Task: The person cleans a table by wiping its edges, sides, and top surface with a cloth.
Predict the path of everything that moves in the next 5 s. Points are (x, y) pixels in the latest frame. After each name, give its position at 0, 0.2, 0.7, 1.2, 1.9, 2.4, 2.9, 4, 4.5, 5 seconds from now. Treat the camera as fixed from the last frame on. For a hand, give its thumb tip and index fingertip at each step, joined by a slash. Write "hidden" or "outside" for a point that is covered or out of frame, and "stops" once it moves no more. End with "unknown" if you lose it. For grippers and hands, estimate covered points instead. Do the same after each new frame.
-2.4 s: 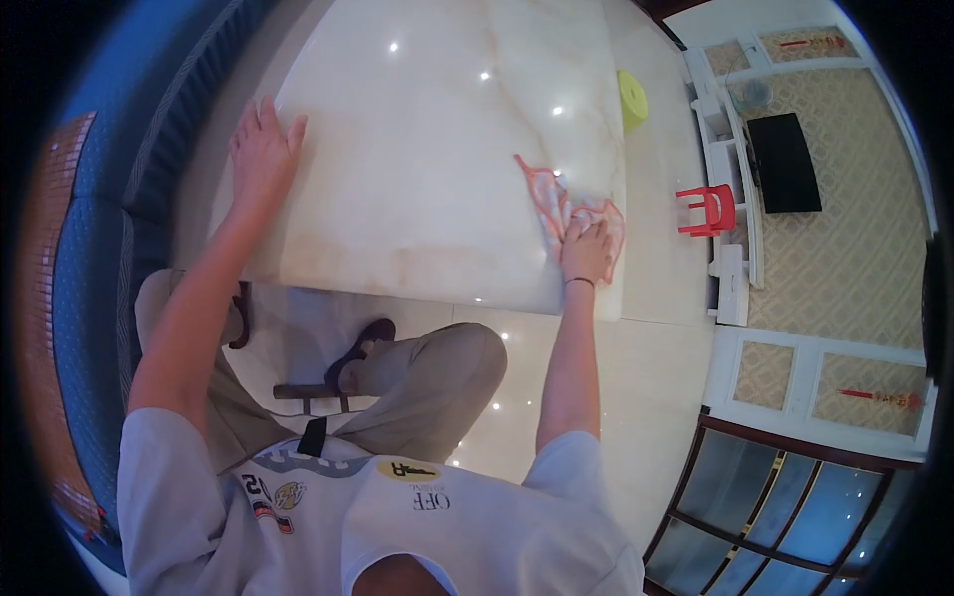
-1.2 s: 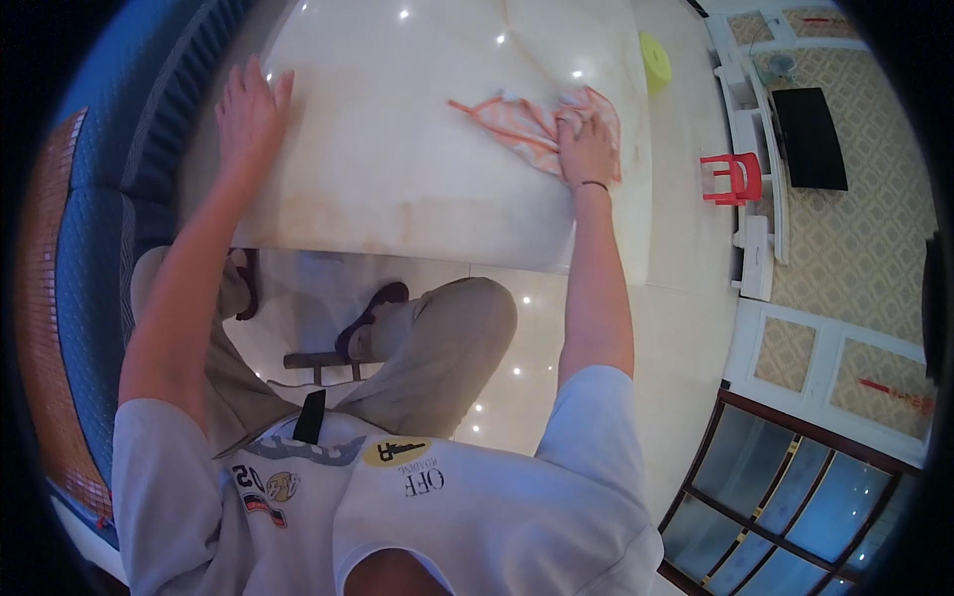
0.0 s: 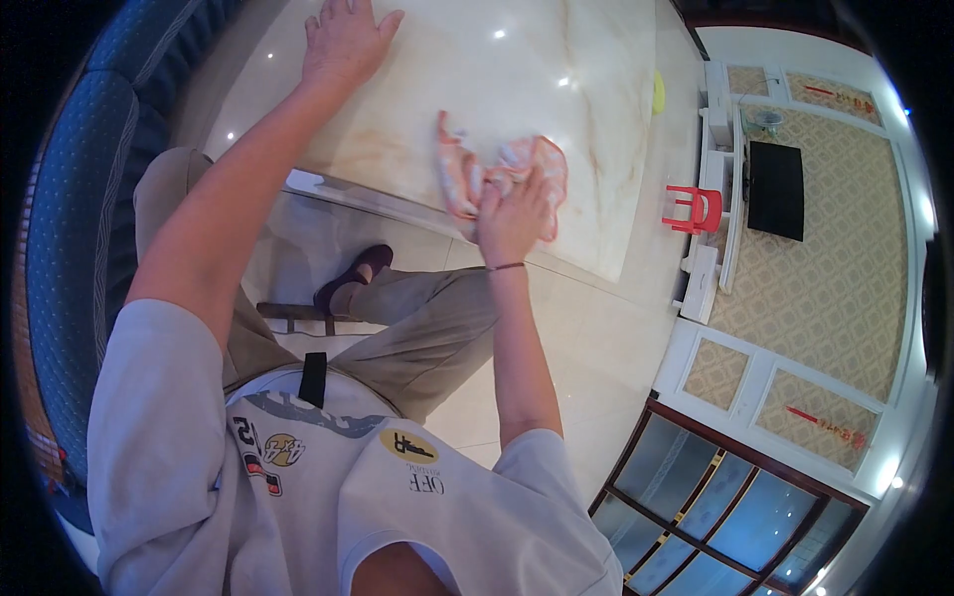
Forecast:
orange and white zigzag cloth: (504, 179) (428, 152) (440, 151) (558, 226) (599, 273) (563, 231) (435, 156) (547, 110) (595, 233) (613, 223)
left hand: (392, 16)/outside (395, 16)/outside (386, 19)/outside (386, 17)/outside (388, 21)/outside (394, 14)/outside (388, 9)/outside (370, 1)/outside outside outside
right hand: (493, 185)/(525, 171) (402, 166)/(442, 129) (397, 209)/(417, 143) (534, 252)/(559, 206) (584, 273)/(618, 255) (539, 248)/(571, 213) (407, 199)/(431, 138) (551, 72)/(568, 62) (617, 200)/(627, 197) (637, 190)/(639, 190)

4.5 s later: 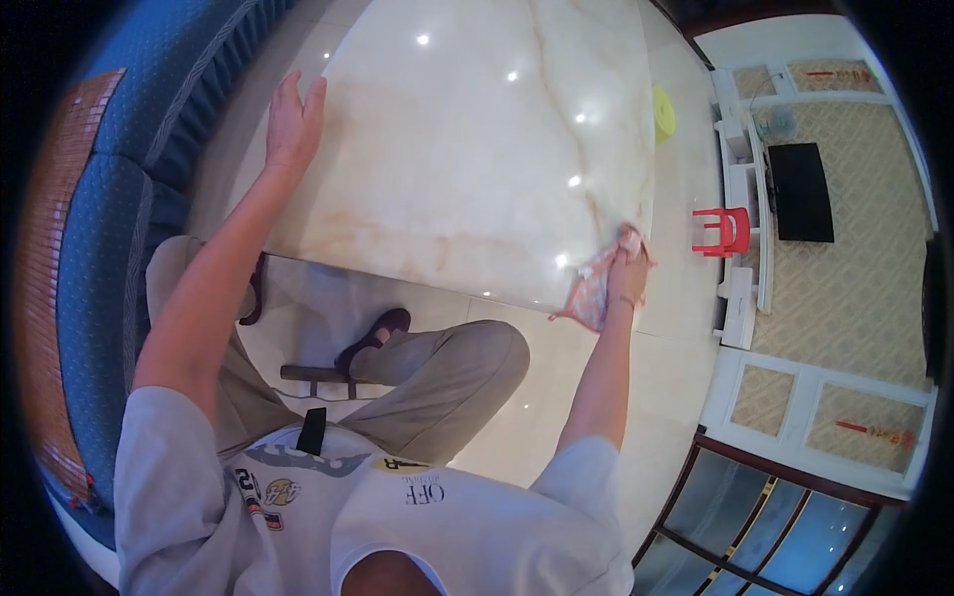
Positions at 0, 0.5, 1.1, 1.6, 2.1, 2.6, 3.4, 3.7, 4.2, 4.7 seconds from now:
orange and white zigzag cloth: (604, 280) (627, 264) (627, 145) (431, 15) (333, 117) (284, 177) (439, 36) (484, 44) (512, 120) (370, 173)
left hand: (320, 81)/(296, 72) (302, 77)/(300, 72) (305, 84)/(303, 78) (306, 75)/(302, 75) (201, 33)/(233, 41) (191, 42)/(223, 38) (205, 37)/(235, 41) (205, 43)/(239, 44) (188, 35)/(227, 34) (200, 44)/(234, 40)
right hand: (623, 241)/(634, 235) (647, 225)/(651, 225) (629, 105)/(640, 115) outside (286, 116)/(298, 95) (292, 234)/(267, 180) (415, 4)/outside (469, 7)/(487, 3) (493, 78)/(523, 67) (350, 173)/(375, 121)

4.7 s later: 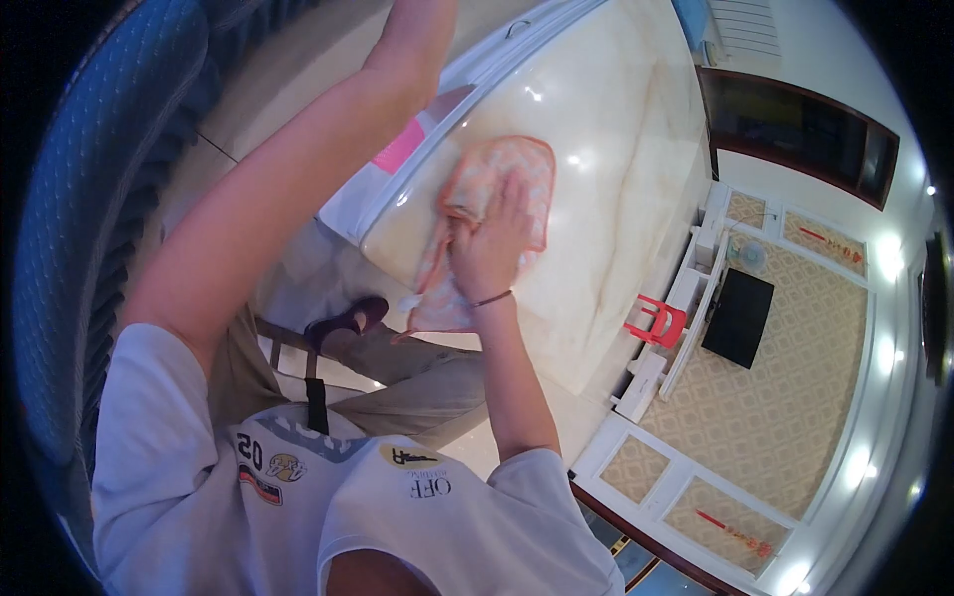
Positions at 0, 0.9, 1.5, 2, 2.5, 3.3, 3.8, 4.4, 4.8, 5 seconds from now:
orange and white zigzag cloth: (484, 223) (586, 90) (632, 206) (610, 306) (583, 342) (517, 246) (485, 154) (573, 84) (618, 136) (631, 182)
right hand: (464, 210)/(513, 176) (605, 52)/(616, 47) (653, 185)/(658, 185) (637, 289)/(641, 290) (606, 326)/(614, 329) (510, 234)/(547, 208) (461, 101)/(482, 70) (588, 37)/(604, 35) (633, 109)/(643, 105) (650, 157)/(655, 157)

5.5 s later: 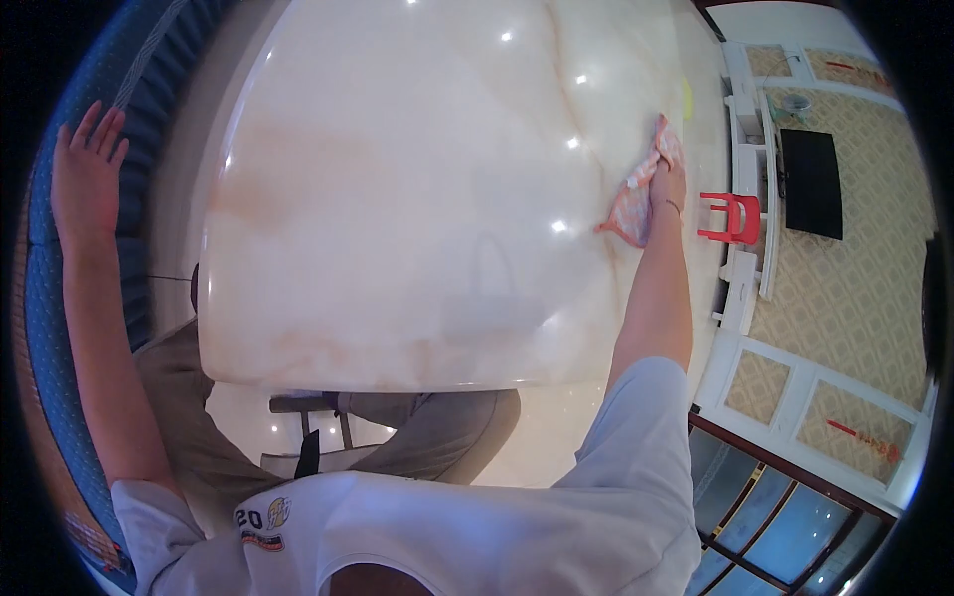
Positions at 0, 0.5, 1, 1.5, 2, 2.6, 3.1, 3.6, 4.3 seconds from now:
orange and white zigzag cloth: (644, 191) (635, 273) (586, 252) (378, 168) (292, 186) (444, 239) (453, 229) stops
right hand: (661, 153)/(667, 152) (655, 239)/(667, 238) (595, 212)/(622, 202) (346, 135)/(377, 78) (239, 159)/(257, 91) (485, 205)/(495, 159) (604, 145)/(609, 125) stops

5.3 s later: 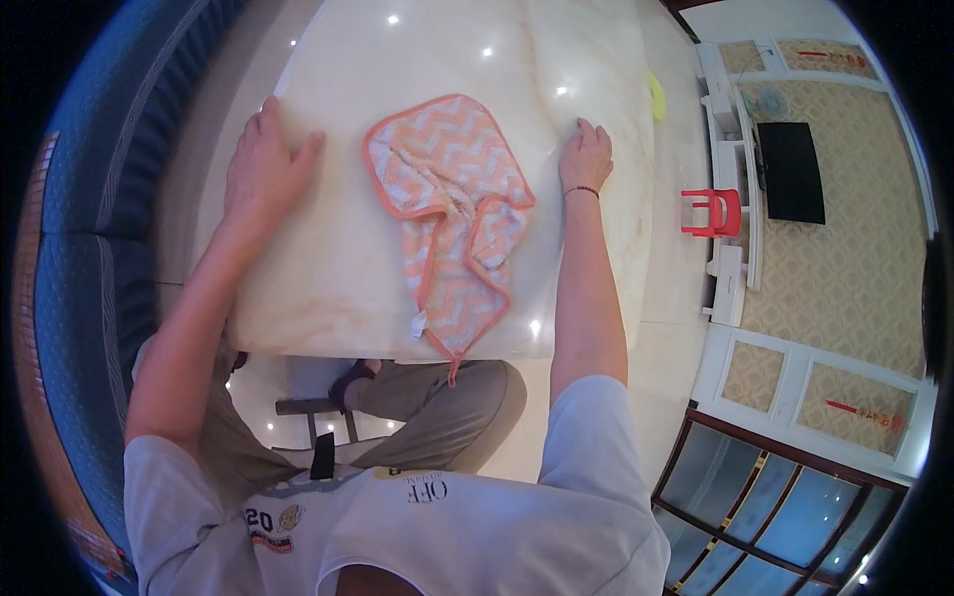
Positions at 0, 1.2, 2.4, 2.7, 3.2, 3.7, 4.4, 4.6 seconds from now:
right hand: (578, 136)/(579, 124) (577, 134)/(575, 121) (570, 120)/(566, 100) (570, 121)/(565, 102) (569, 120)/(564, 101) (570, 120)/(566, 101) (574, 148)/(578, 147) (507, 207)/(512, 192)

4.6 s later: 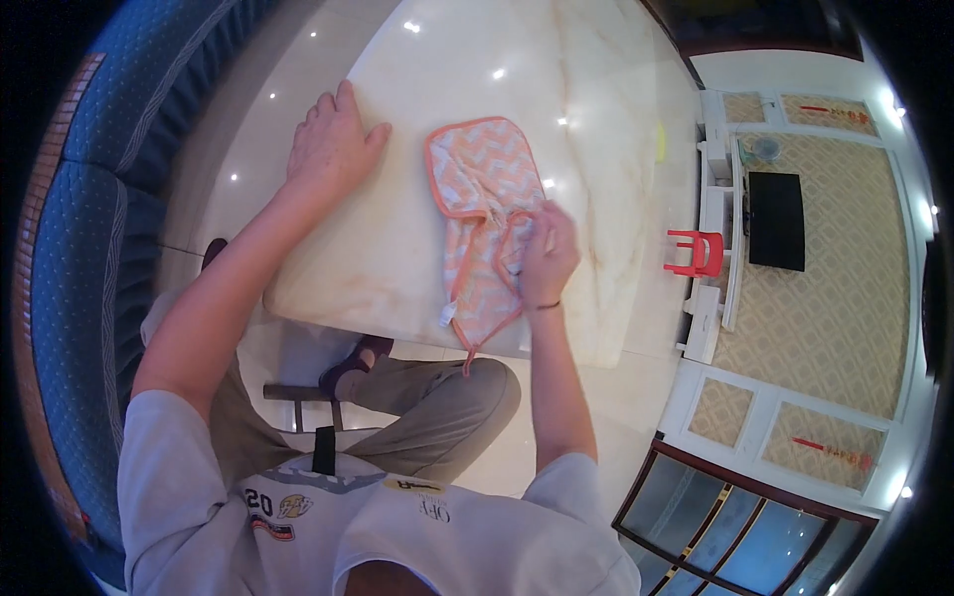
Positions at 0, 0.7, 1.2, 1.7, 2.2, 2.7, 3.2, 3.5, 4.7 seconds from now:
orange and white zigzag cloth: (487, 223) (562, 138) (577, 156) (499, 214) (536, 199) (540, 183) stops
right hand: (535, 222)/(540, 210) (559, 133)/(571, 116) (573, 150)/(589, 146) (483, 226)/(513, 198) (542, 200)/(549, 181) (591, 166)/(597, 159) stops

